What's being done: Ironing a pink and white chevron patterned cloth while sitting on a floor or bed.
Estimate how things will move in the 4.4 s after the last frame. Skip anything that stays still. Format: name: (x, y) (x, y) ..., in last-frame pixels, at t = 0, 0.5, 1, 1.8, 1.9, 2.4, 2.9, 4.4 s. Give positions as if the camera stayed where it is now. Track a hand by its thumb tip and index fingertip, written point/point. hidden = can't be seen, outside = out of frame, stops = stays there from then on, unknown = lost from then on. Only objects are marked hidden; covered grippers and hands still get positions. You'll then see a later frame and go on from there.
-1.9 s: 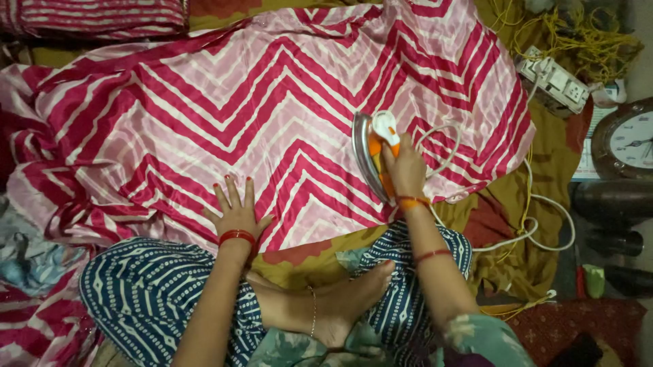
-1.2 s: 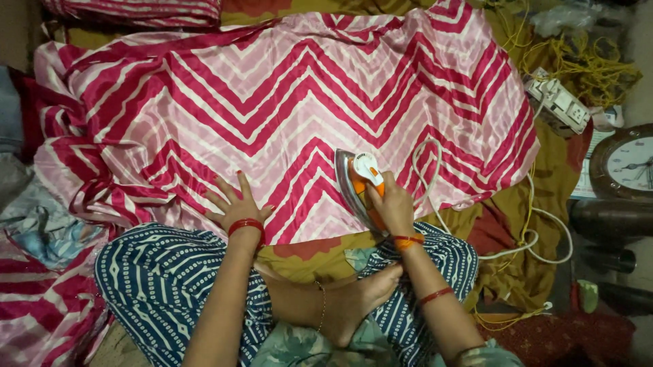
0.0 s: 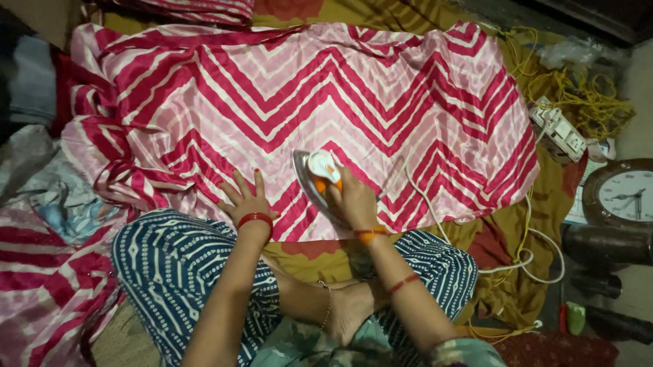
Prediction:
orange and white electric iron: (322, 185) (312, 189) (308, 184) (309, 184) (310, 177) (314, 168) (314, 160) (318, 150)
right hand: (329, 186)/(337, 168) (317, 189)/(330, 180) (315, 186)/(325, 167) (317, 188)/(330, 172) (317, 179)/(328, 165) (317, 164)/(333, 155) (319, 155)/(331, 145) (320, 144)/(335, 136)

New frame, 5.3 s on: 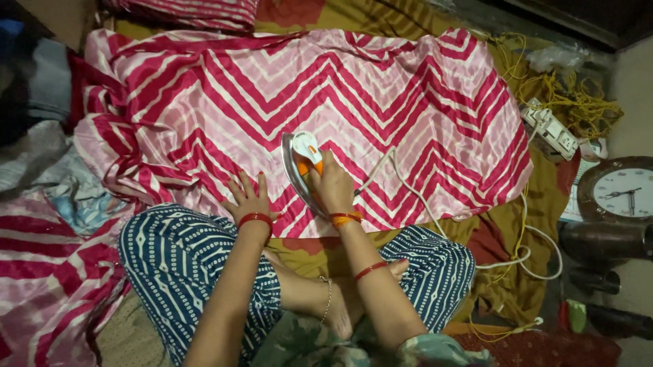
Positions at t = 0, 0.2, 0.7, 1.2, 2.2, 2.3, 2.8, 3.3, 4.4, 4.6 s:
orange and white electric iron: (305, 169) (305, 183) (316, 179) (341, 194) (380, 184) (381, 183) (406, 160) (410, 179) (398, 171) (398, 156)
left hand: (281, 215)/(260, 173) (287, 208)/(262, 170) (289, 215)/(273, 174) (289, 211)/(285, 175) (292, 210)/(284, 177) (292, 211)/(284, 177) (292, 210)/(286, 177) (290, 209)/(281, 176) (294, 210)/(276, 172) (294, 210)/(274, 172)
right hand: (310, 169)/(323, 160) (309, 181)/(321, 167) (323, 180)/(336, 169) (347, 196)/(360, 190) (387, 187)/(401, 181) (388, 187)/(402, 180) (414, 156)/(429, 154) (418, 178)/(430, 179) (405, 173)/(417, 169) (407, 157)/(419, 154)

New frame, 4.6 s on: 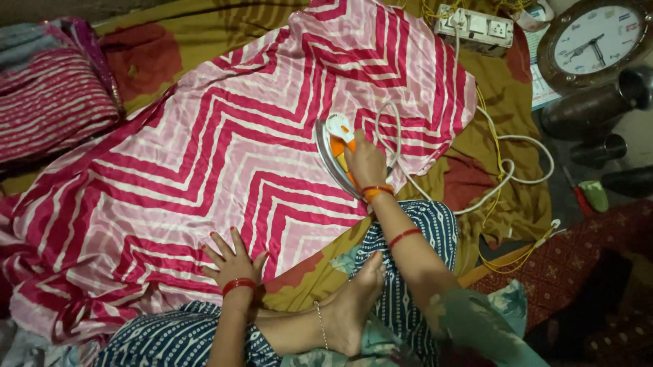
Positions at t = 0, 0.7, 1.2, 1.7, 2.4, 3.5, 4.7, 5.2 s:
orange and white electric iron: (339, 152) (326, 182) (321, 172) (309, 191) (304, 210) (284, 208) (256, 200) (250, 232)
left hand: (268, 253)/(231, 227) (269, 251)/(233, 226) (269, 252)/(234, 226) (270, 250)/(236, 225) (271, 250)/(240, 226) (270, 249)/(239, 226) (238, 253)/(200, 225) (243, 257)/(202, 227)
right hand: (347, 148)/(358, 139) (333, 182)/(344, 172) (326, 165)/(336, 158) (318, 190)/(326, 178) (311, 208)/(321, 195) (294, 208)/(297, 192) (266, 196)/(265, 179) (259, 231)/(259, 212)

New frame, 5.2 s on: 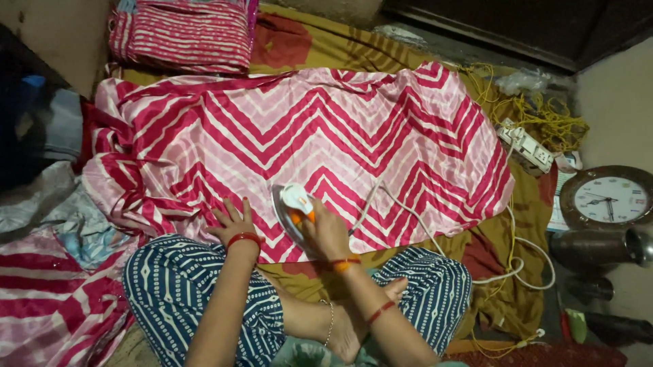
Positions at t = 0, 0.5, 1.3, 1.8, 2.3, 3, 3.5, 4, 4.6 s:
orange and white electric iron: (296, 216) (287, 198) (278, 207) (283, 216) (284, 188) (297, 193) (306, 192) (313, 181) (330, 200)
left hand: (265, 240)/(243, 198) (263, 236)/(244, 198) (256, 227)/(248, 198) (269, 233)/(250, 197) stops
right hand: (304, 219)/(311, 203) (294, 200)/(303, 186) (290, 210)/(298, 197) (285, 215)/(296, 203) (285, 184)/(301, 183) (300, 189)/(314, 185) (308, 188)/(321, 182) (316, 174)/(330, 166) (333, 196)/(346, 193)

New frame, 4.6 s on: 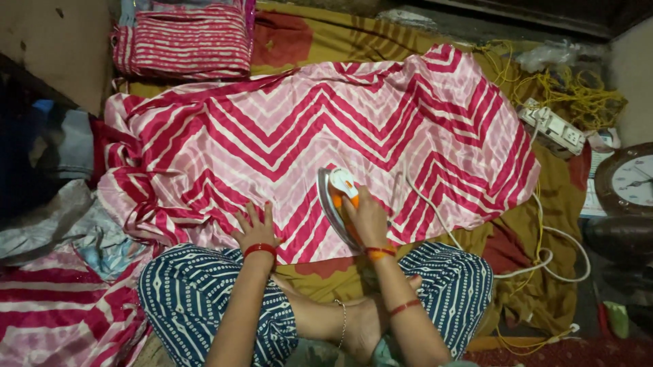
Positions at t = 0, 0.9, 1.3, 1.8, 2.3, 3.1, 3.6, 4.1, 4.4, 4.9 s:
orange and white electric iron: (342, 203) (371, 195) (381, 186) (391, 196) (403, 182) (409, 183) (435, 187) (494, 221) (480, 240) (489, 231)
left hand: (284, 240)/(267, 202) (283, 239)/(268, 201) (285, 239)/(269, 201) (286, 239)/(270, 200) (287, 239)/(271, 201) (292, 238)/(283, 204) (288, 234)/(287, 204) (280, 233)/(278, 201) (284, 231)/(280, 199) (287, 226)/(284, 201)
right hand: (344, 198)/(358, 194) (372, 186)/(387, 183) (385, 178)/(398, 177) (394, 188)/(409, 187) (407, 172)/(423, 171) (417, 182)/(420, 175) (450, 191)/(453, 187) (503, 229)/(519, 229) (482, 250)/(490, 252) (486, 247)/(499, 246)

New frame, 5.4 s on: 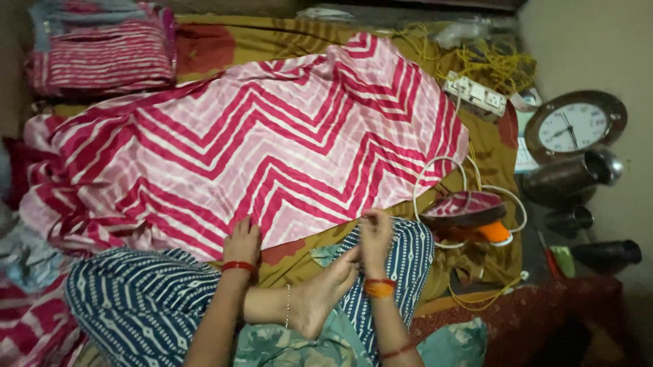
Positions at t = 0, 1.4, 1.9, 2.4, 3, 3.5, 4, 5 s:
pink and white chevron cloth: (250, 158) (232, 171) (234, 172) (253, 164) (275, 174) (252, 128) (219, 39) (265, 112)
left hand: (257, 237)/(255, 229) (256, 244)/(256, 236) (250, 244)/(252, 236) (237, 234)/(237, 230) (189, 220)/(193, 207) (62, 119)/(57, 114) outside (82, 193)/(88, 190)
right hand: (362, 221)/(366, 212) (266, 243)/(266, 237) (282, 230)/(283, 226) (365, 192)/(369, 191) (438, 191)/(442, 197) (348, 81)/(349, 86) (469, 63)/(472, 62) (387, 174)/(389, 175)

